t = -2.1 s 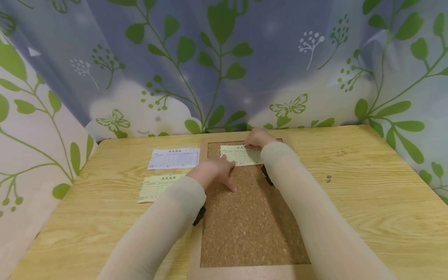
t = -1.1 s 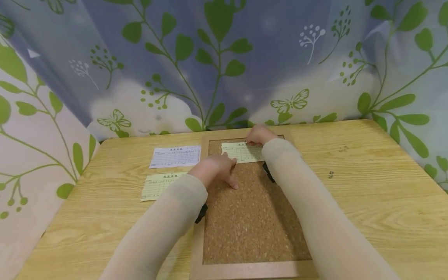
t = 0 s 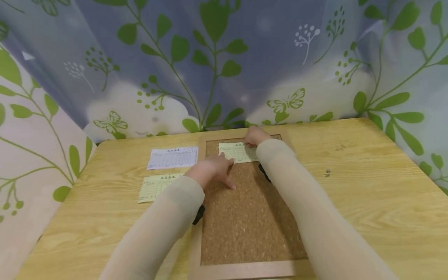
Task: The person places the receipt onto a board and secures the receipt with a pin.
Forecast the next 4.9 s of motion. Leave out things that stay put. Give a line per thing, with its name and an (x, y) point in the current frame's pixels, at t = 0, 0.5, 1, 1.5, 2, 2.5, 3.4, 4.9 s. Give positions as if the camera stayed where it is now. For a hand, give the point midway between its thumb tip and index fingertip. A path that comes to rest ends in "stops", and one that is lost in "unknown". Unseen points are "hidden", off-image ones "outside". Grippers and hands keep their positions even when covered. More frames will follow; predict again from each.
right hand: (246, 142) (249, 143) (253, 153) (256, 157) (256, 157) (255, 158) (253, 150) (247, 146)

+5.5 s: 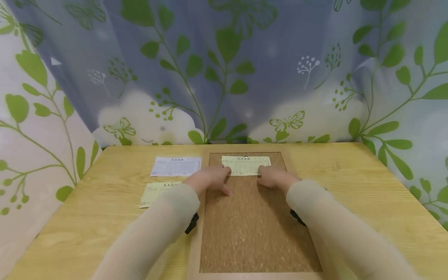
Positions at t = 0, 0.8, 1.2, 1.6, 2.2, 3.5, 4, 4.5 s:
yellow paper receipt: (158, 193) (158, 193) (158, 193) (158, 193) (158, 193) (158, 193) (158, 193) (170, 193)
left hand: (232, 181) (231, 182) (231, 182) (230, 185) (223, 184) (153, 197) (153, 201) (154, 202)

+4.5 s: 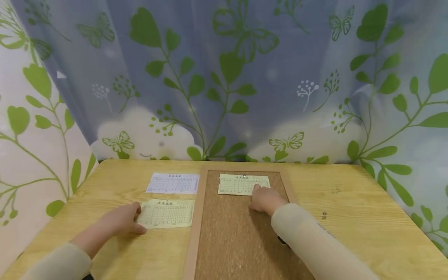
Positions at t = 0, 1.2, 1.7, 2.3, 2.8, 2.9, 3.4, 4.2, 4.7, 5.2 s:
yellow paper receipt: (165, 214) (170, 202) (166, 210) (165, 213) (168, 208) (169, 208) (156, 201) (180, 213) (196, 216) (205, 216)
left hand: (148, 218) (151, 212) (147, 216) (143, 219) (150, 215) (151, 213) (142, 203) (169, 209) (174, 213) (178, 213)
right hand: (253, 193) (250, 198) (249, 196) (219, 201) (207, 213) (206, 214) (203, 214) (213, 206) (224, 209) (234, 206)

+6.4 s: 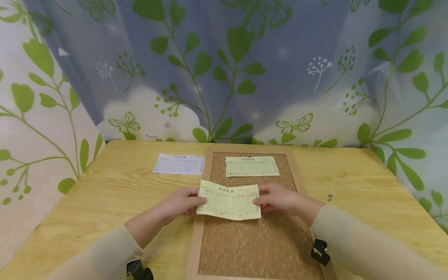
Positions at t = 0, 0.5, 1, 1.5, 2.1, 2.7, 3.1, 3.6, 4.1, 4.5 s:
yellow paper receipt: (229, 201) (235, 194) (242, 192) (247, 191) (251, 190) stops
left hand: (204, 200) (209, 195) (215, 194) (218, 192) (221, 191) (224, 193) (223, 191) (224, 191) (224, 188) (228, 187)
right hand: (253, 198) (261, 192) (267, 191) (270, 190) stops

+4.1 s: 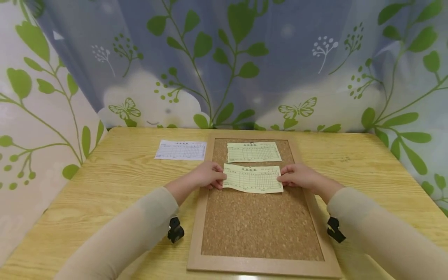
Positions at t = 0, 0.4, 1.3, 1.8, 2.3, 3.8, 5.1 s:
metal thumbtack: hidden hidden hidden hidden hidden (333, 180) (321, 181)
right hand: (274, 176) (274, 176) (276, 176) (279, 174) (283, 173) (331, 179) (317, 180)

